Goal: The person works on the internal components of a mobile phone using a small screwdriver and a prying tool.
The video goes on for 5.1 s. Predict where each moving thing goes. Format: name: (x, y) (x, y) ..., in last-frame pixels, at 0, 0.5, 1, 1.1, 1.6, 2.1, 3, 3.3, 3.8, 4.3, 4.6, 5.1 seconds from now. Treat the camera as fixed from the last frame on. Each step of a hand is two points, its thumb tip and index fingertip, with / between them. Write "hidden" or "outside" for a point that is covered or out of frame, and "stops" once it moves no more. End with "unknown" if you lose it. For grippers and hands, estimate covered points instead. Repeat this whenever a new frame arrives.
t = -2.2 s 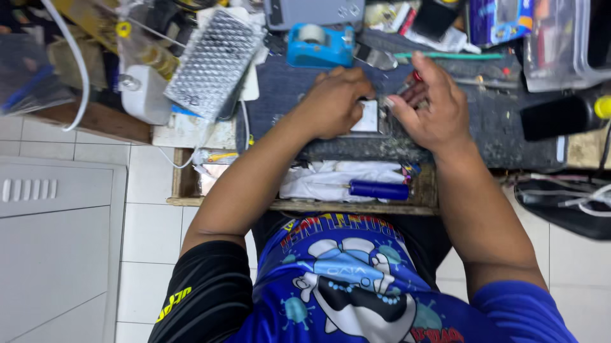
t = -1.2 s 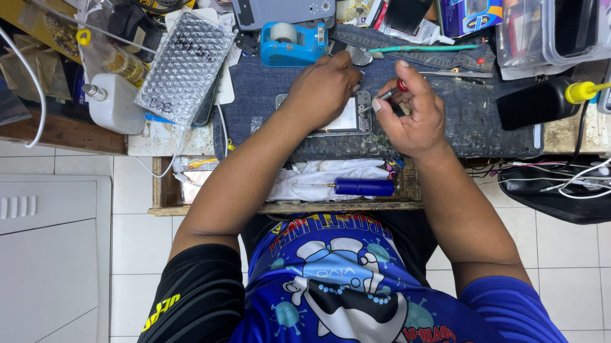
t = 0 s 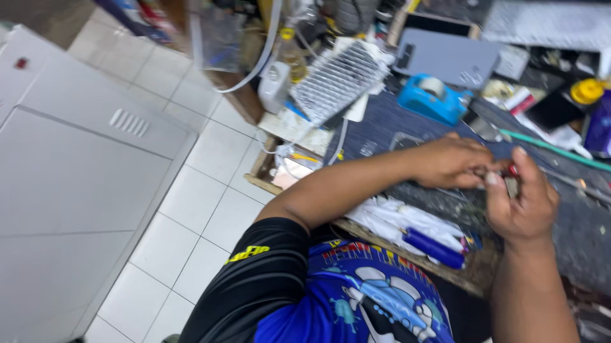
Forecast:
small precision screwdriver with red cap: (500, 171) (480, 167) (490, 162) (492, 162) (503, 168) (499, 163) (510, 166) (509, 164) (530, 168) (524, 180) (523, 181) (501, 167)
left hand: (479, 187)/(488, 171) (466, 182)/(475, 165) (469, 174)/(470, 161) (470, 177)/(483, 162) (471, 181)/(482, 170) (474, 176)/(490, 165) (481, 181)/(486, 172) (475, 174)/(488, 168) (465, 174)/(482, 169) (474, 175)/(481, 167) (476, 151)/(478, 145) (485, 183)/(490, 169)
right hand: (492, 174)/(516, 151) (475, 169)/(483, 148) (482, 164)/(510, 137) (480, 162)/(512, 137) (485, 168)/(512, 142) (495, 175)/(517, 144) (492, 172)/(526, 141) (492, 170)/(534, 136) (512, 174)/(565, 146) (509, 183)/(562, 161) (505, 182)/(547, 159) (496, 172)/(516, 147)

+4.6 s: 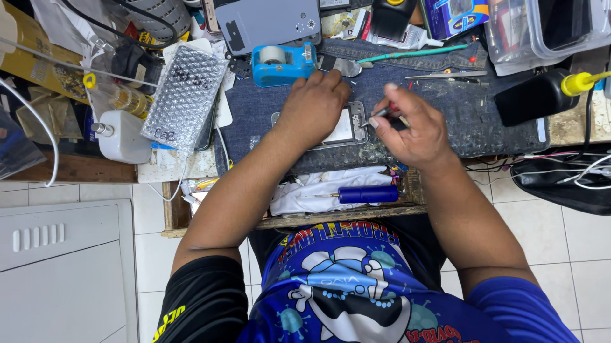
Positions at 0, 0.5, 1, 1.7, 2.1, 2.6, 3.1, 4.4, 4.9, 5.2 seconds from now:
small precision screwdriver with red cap: (382, 112) (354, 112) (354, 111) (354, 109) (353, 112) (367, 103) (379, 100) (376, 127) (367, 125) (366, 125)
left hand: (341, 101)/(342, 94) (361, 127)/(359, 113) (357, 118)/(358, 106) (354, 121)/(351, 107) (356, 129)/(357, 106) (332, 129)/(348, 93) (344, 133)/(351, 114) (331, 89)/(332, 79) (364, 138)/(372, 127) (371, 139)/(365, 120)
right hand: (373, 119)/(386, 85) (356, 117)/(353, 90) (359, 113)/(354, 83) (349, 112)/(351, 79) (353, 114)/(350, 83) (357, 117)/(367, 72) (369, 107)/(387, 66) (358, 134)/(378, 103) (358, 131)/(365, 101) (361, 135)/(359, 105)

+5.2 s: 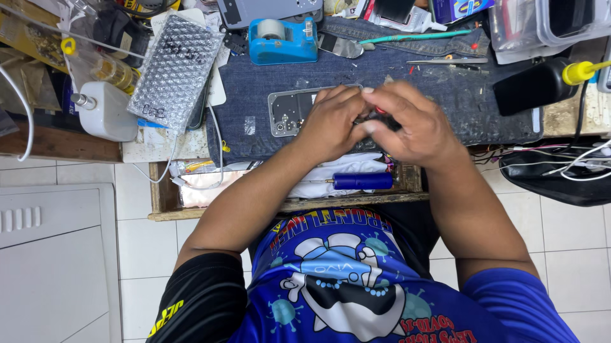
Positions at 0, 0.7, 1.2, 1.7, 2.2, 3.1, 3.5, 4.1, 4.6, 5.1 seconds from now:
small precision screwdriver with red cap: (372, 114) (366, 112) (364, 113) (375, 106) (385, 105) (379, 110) (365, 114) (357, 115) stops
left hand: (374, 130)/(369, 109) (368, 127)/(374, 110) (367, 128)/(370, 111) (348, 141)/(360, 103) (347, 135)/(360, 115) (328, 87)/(336, 78) (357, 132)/(369, 109) (356, 130)/(357, 108) (362, 131)/(362, 108) (361, 127)/(358, 108)
right hand: (366, 124)/(368, 92) (359, 118)/(356, 89) (363, 121)/(359, 90) (359, 114)/(375, 72) (375, 111)/(391, 70) (368, 116)/(389, 81) (354, 124)/(369, 87) (348, 114)/(362, 95) (354, 111)/(362, 95) (362, 115)/(363, 98)

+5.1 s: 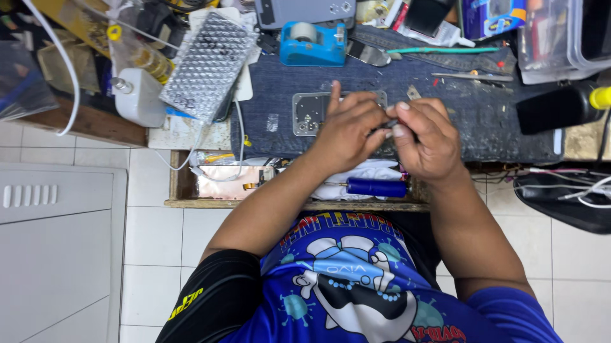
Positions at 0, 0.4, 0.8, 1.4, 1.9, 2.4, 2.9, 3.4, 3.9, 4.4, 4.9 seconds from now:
small precision screwdriver with red cap: (391, 124) (408, 114) (421, 107) (416, 93) (344, 87) (342, 87) hidden hidden hidden hidden (357, 72)
left hand: (389, 137)/(389, 118) (370, 147)/(373, 116) (383, 128)/(379, 119) (308, 131)/(305, 86) (315, 152)/(315, 94) (315, 150)/(318, 94) (332, 101)/(337, 91) (339, 97)/(344, 87) (334, 97)/(334, 86) (319, 99)/(327, 82) (328, 105)/(330, 90)
right hand: (394, 126)/(399, 109) (400, 120)/(425, 88) (414, 116)/(456, 84) (403, 101)/(448, 66) (340, 92)/(352, 59) (338, 89)/(352, 59) (330, 94)/(330, 69) (343, 91)/(338, 63) (338, 99)/(343, 60) (336, 90)/(342, 53) (352, 84)/(376, 40)

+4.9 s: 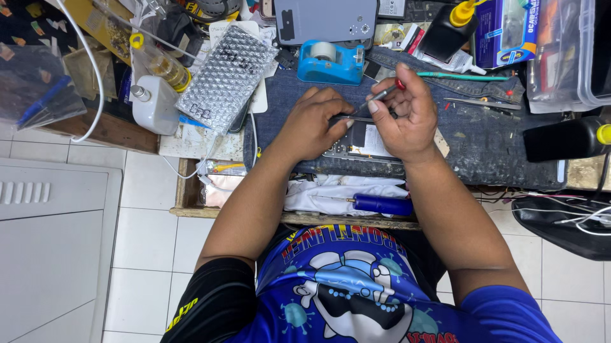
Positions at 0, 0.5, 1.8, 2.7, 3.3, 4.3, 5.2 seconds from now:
small precision screwdriver with red cap: (378, 96) (431, 81) (339, 124) (359, 111) (354, 112) (374, 106) (352, 136)
left hand: (347, 124)/(350, 110) (349, 104)/(355, 97) (341, 141)/(338, 125) (352, 136)/(350, 119) (344, 138)/(334, 129) (346, 135)/(345, 122) (319, 163)/(334, 137)
right hand: (371, 106)/(399, 68) (418, 86)/(469, 60) (338, 129)/(342, 111) (351, 121)/(360, 97) (349, 126)/(358, 97) (366, 117)/(392, 76) (345, 145)/(361, 114)

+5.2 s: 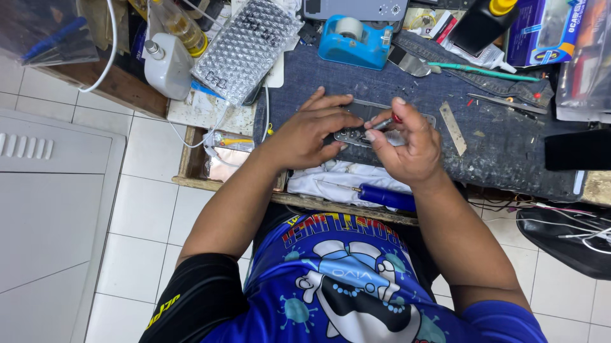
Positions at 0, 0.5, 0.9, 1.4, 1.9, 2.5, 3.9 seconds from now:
small precision screwdriver with red cap: (380, 125) (370, 125) (361, 127) (357, 133) (355, 124) (356, 123) (372, 111)
left hand: (339, 150)/(358, 124) (338, 144)/(352, 123) (339, 144)/(351, 123) (360, 142)/(361, 123) (358, 142)/(359, 121) (355, 141)/(350, 128) (341, 138)/(357, 121)
right hand: (369, 133)/(395, 102) (360, 132)/(384, 104) (353, 134)/(366, 106) (358, 140)/(361, 120) (352, 130)/(357, 111) (353, 134)/(360, 108) (365, 121)/(380, 84)

